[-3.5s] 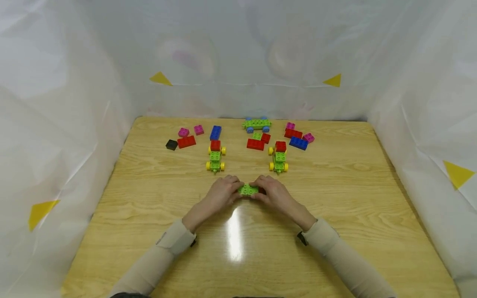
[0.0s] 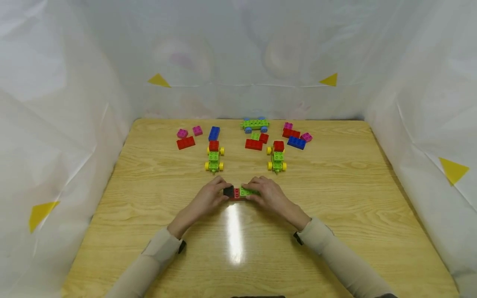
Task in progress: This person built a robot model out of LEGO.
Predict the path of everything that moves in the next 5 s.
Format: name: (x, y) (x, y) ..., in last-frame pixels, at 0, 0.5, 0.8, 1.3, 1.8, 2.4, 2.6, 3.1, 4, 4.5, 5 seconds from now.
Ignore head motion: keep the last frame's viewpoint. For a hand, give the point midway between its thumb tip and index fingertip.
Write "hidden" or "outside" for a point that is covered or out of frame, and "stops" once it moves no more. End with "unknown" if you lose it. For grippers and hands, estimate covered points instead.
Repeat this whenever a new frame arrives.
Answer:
right hand: (246, 192) (247, 189) (248, 188) (248, 187) (247, 187) (247, 188) (247, 188) (247, 187) (246, 186) (254, 186) (254, 186)

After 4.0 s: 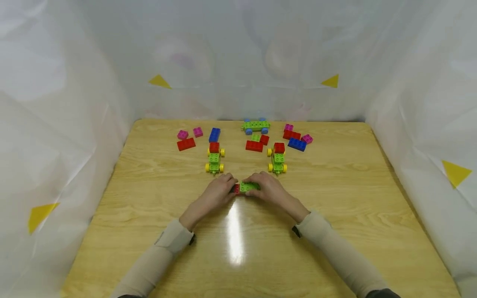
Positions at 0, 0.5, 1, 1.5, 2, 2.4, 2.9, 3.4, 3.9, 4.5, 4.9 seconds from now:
blue rectangular brick: (297, 144) (297, 144) (297, 144) (297, 144) (297, 144) (297, 144) (303, 140) (273, 150) (248, 183) stops
right hand: (246, 188) (255, 188) (255, 188) (263, 173) (301, 144) (301, 145) (305, 142) (275, 153) (250, 185) stops

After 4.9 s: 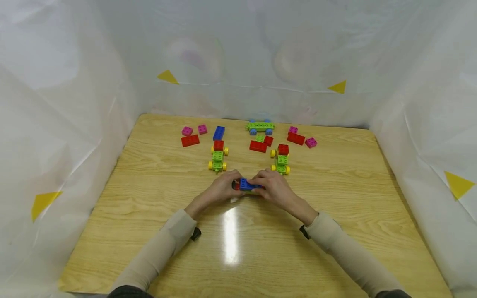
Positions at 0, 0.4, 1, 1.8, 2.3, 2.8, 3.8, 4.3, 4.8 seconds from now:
left hand: (247, 189) (247, 188) (247, 188) (248, 187) (247, 186) (247, 186) (216, 132) (221, 134) (216, 133)

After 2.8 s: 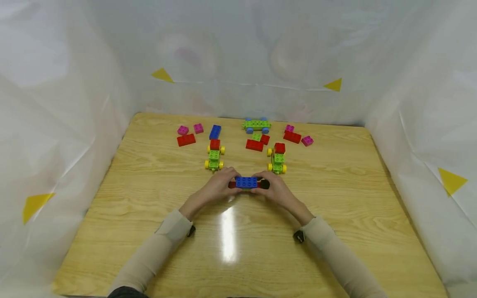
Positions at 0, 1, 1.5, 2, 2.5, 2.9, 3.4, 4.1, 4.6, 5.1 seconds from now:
blue rectangular brick: (215, 132) (215, 132) (216, 132) (212, 130) (228, 133) (244, 176) (248, 183) stops
left hand: (244, 185) (212, 131) (217, 133) (212, 132) (231, 135) (248, 177) (250, 184) stops

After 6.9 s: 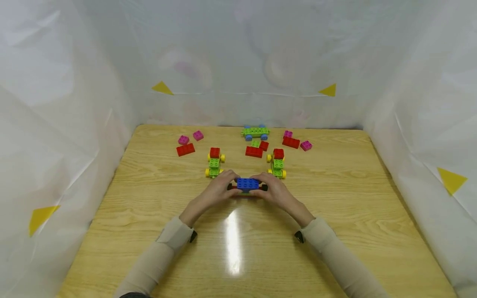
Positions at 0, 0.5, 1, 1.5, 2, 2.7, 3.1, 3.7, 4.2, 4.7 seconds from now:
red and green brick assembly: (247, 193) (247, 193) (247, 193) (247, 192) (245, 193) (247, 188) (244, 172) (235, 167) stops
black square brick: (230, 187) (230, 187) (230, 187) (230, 186) (226, 189) (230, 177) (226, 160) (215, 160) stops
blue rectangular brick: (248, 190) (248, 189) (247, 189) (247, 189) (246, 190) (250, 183) (248, 167) (237, 163) stops
blue rectangular brick: (248, 183) (248, 183) (247, 183) (247, 182) (247, 183) (252, 176) (250, 160) (238, 156) stops
green car base with yellow wheels and red brick: (215, 163) (215, 163) (215, 163) (215, 163) (215, 163) (217, 166) (219, 177) stops
left hand: (243, 186) (243, 185) (243, 185) (243, 186) (221, 156) (220, 155) (223, 165) (225, 169) (224, 169) (222, 165)
right hand: (251, 186) (251, 186) (251, 186) (249, 189) (247, 189) (251, 180) (248, 162) (234, 158) (232, 158) (230, 158)

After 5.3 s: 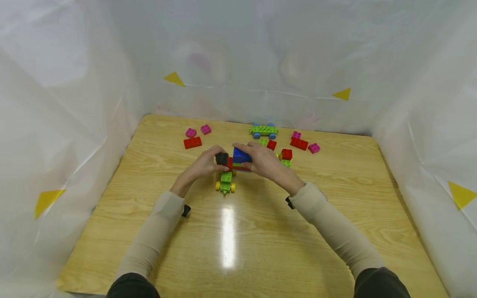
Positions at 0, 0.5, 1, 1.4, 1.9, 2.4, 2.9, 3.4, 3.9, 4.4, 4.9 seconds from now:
red and green brick assembly: (241, 166) (241, 166) (244, 167) (244, 168) (244, 168) (245, 167) (248, 168) (252, 169) stops
black square brick: (221, 158) (221, 159) (222, 160) (223, 162) (223, 163) (223, 162) (227, 162) (230, 163) stops
blue rectangular brick: (242, 161) (243, 161) (245, 162) (245, 163) (245, 163) (245, 163) (249, 163) (252, 164) stops
blue rectangular brick: (243, 154) (244, 154) (245, 154) (245, 155) (245, 156) (245, 155) (249, 155) (253, 157) stops
green car base with yellow wheels and red brick: (286, 163) (286, 163) (286, 166) (286, 167) (274, 180) (267, 182) stops
left hand: (231, 163) (231, 163) (230, 164) (230, 166) (230, 166) (231, 166) (235, 166) (237, 167) stops
right hand: (240, 155) (240, 154) (282, 147) (287, 156) (277, 165) (270, 167) (268, 165) (269, 167) (267, 169) stops

